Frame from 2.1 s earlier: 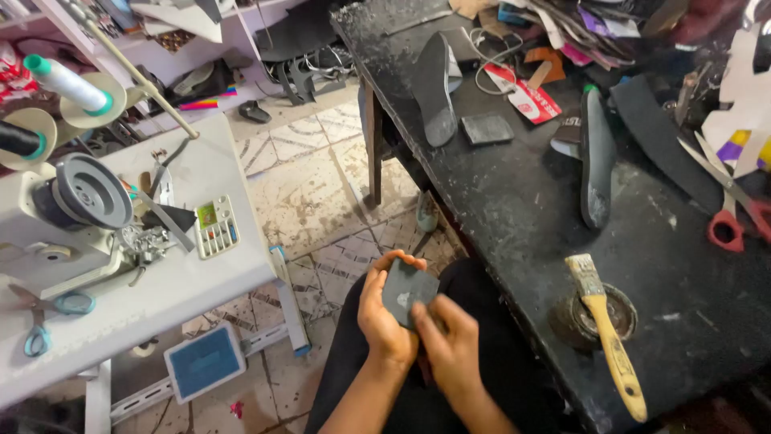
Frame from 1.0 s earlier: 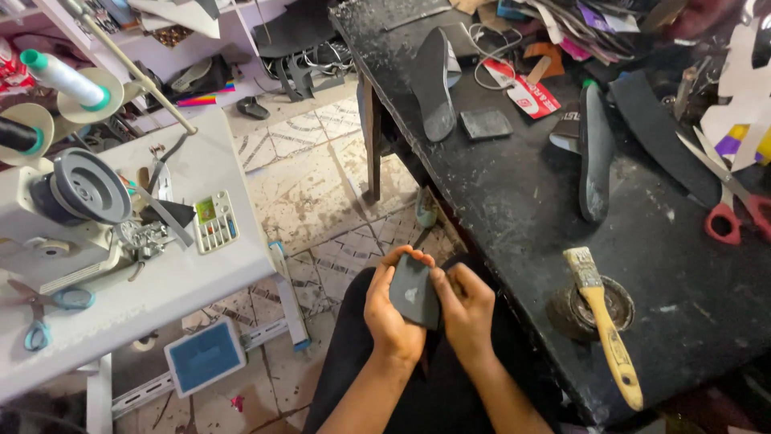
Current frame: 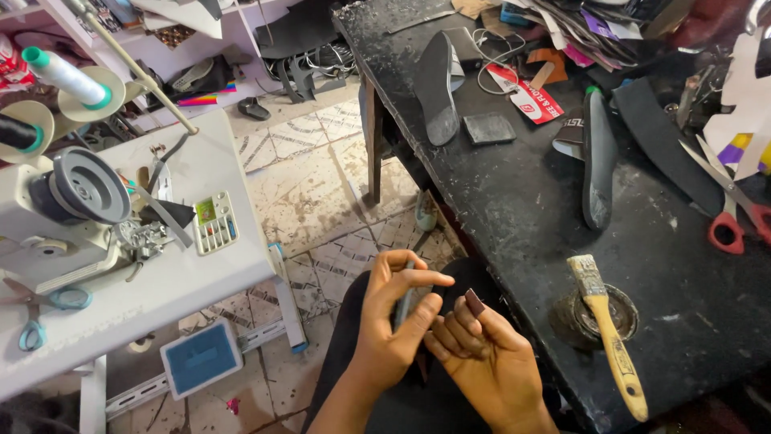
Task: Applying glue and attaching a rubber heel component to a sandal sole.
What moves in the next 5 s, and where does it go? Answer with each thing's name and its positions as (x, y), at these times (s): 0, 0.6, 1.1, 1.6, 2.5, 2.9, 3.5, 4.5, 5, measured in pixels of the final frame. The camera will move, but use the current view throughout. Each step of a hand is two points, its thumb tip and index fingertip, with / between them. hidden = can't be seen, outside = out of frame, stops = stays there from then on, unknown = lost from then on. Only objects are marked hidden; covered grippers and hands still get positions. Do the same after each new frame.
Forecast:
dark grey rubber heel piece: (405, 295) (422, 302) (413, 308) (424, 296) (402, 290) (401, 295) (399, 295) (402, 295) (406, 295)
small piece of sandpaper: (475, 301) (466, 305) (460, 308) (456, 282) (443, 283) hidden hidden hidden hidden
left hand: (436, 298)/(444, 285) (456, 316)/(448, 308) (390, 262)/(410, 276) (401, 277)/(398, 244) (365, 261)/(413, 241) (349, 260)/(402, 250) (373, 276)/(393, 251) (381, 278)/(399, 255) (382, 280)/(399, 258)
right hand: (479, 295)/(481, 332) (458, 309)/(460, 337) (472, 298)/(466, 325) (463, 287)/(456, 298) (438, 285)/(442, 301) (434, 287)/(437, 310) (423, 293)/(428, 315) (415, 290)/(426, 307) (408, 313)/(424, 329)

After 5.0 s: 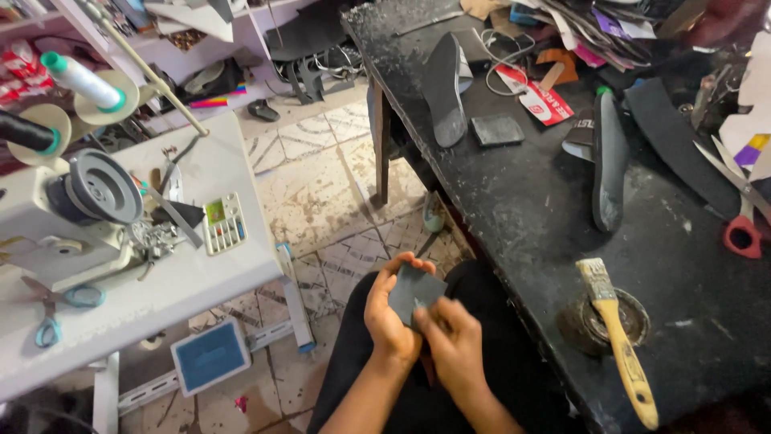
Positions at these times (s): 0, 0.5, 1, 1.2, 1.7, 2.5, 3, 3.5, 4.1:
right hand: (418, 312)/(433, 328) (423, 296)/(434, 315) (426, 293)/(432, 309) (411, 319)/(423, 334) (435, 283)/(443, 306) (424, 306)/(435, 325) (417, 307)/(433, 323) (424, 298)/(440, 315) (416, 310)/(431, 324)

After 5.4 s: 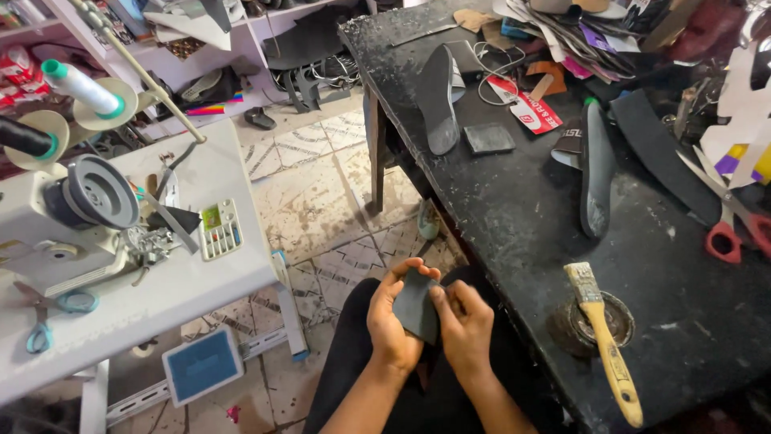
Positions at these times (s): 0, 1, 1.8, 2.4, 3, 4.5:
dark grey rubber heel piece: (417, 304) (408, 298) (405, 297) (402, 295) (409, 302) (404, 291)
left hand: (399, 283)/(418, 263) (385, 277)/(403, 254) (378, 280)/(393, 256) (377, 278)/(394, 254) (390, 283)/(406, 261) (367, 269)/(381, 258)
right hand: (435, 289)/(446, 309) (431, 293)/(444, 319) (423, 321)/(430, 344) (419, 311)/(433, 337) (431, 289)/(442, 312) (459, 300)/(456, 316)

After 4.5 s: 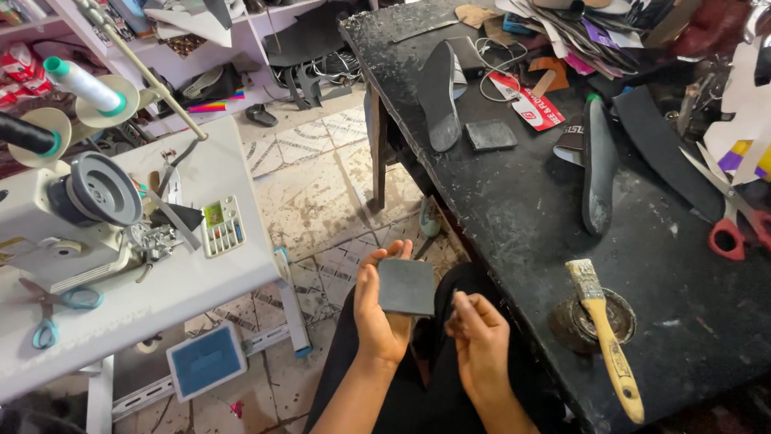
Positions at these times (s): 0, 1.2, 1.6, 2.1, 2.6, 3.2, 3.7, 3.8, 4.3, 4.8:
dark grey rubber heel piece: (406, 287) (404, 303) (397, 305) (397, 300) (392, 293) (399, 297) stops
left hand: (369, 265)/(384, 253) (342, 274)/(393, 255) (342, 273)/(404, 262) (371, 280)/(391, 261) (364, 273)/(385, 253) (373, 274)/(393, 256) (370, 277)/(388, 254) (376, 276)/(396, 256) stops
right hand: (461, 296)/(458, 312) (439, 297)/(433, 314) (429, 303)/(438, 324) (426, 292)/(428, 318) (410, 319)/(420, 346) (430, 287)/(436, 317) (413, 318)/(424, 345) (428, 290)/(435, 318) (417, 302)/(429, 328) (416, 297)/(427, 317)

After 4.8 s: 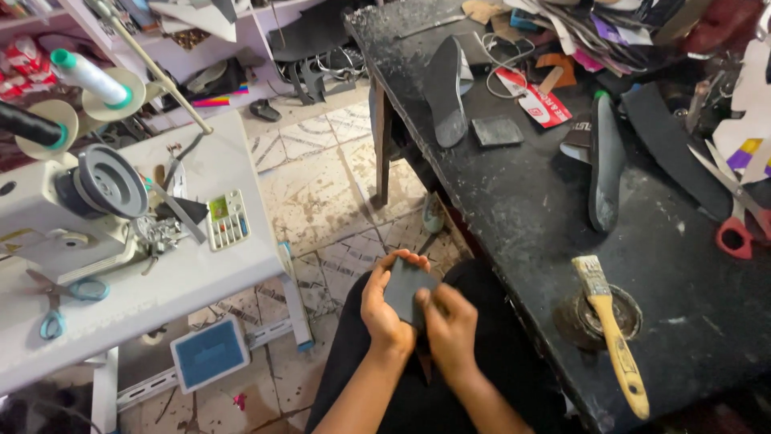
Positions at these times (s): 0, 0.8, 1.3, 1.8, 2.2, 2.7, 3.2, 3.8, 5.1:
left hand: (384, 270)/(403, 255) (392, 273)/(414, 256) (400, 274)/(420, 256) (397, 276)/(416, 256) (392, 274)/(412, 257) (401, 280)/(422, 264) (404, 281)/(423, 264) (406, 285)/(428, 270) (365, 263)/(405, 257)
right hand: (421, 292)/(433, 312) (428, 292)/(435, 310) (429, 292)/(436, 306) (420, 294)/(431, 311) (414, 309)/(427, 323) (436, 278)/(438, 293) (421, 298)/(427, 310) (417, 302)/(422, 307) (463, 274)/(458, 296)

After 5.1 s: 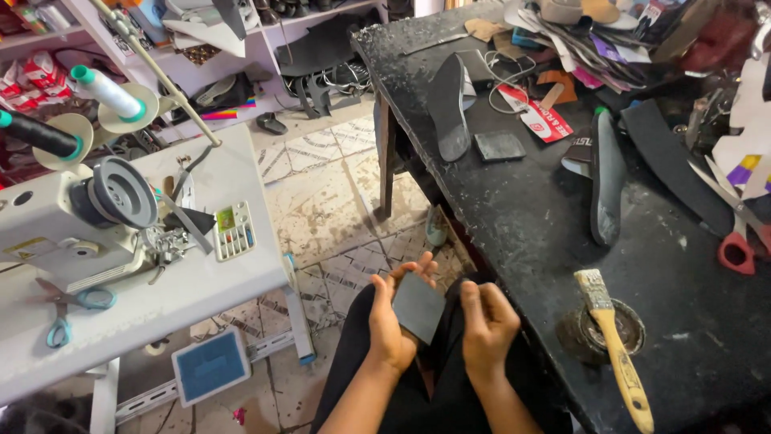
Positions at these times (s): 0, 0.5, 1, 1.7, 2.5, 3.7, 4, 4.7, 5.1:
dark grey rubber heel piece: (418, 306) (418, 297) (423, 315) (419, 304) (419, 293) stops
left hand: (371, 273)/(411, 267) (382, 283)/(399, 265) (377, 279)/(412, 260) (357, 275)/(425, 255) (390, 276)/(417, 250) (385, 279)/(409, 254) stops
right hand: (469, 284)/(464, 306) (449, 298)/(443, 314) (450, 301)/(441, 307) (458, 294)/(453, 311) (438, 312)/(442, 337) (436, 315)/(434, 338) (438, 313)/(435, 337) (421, 324)/(433, 344) (429, 319)/(440, 339)

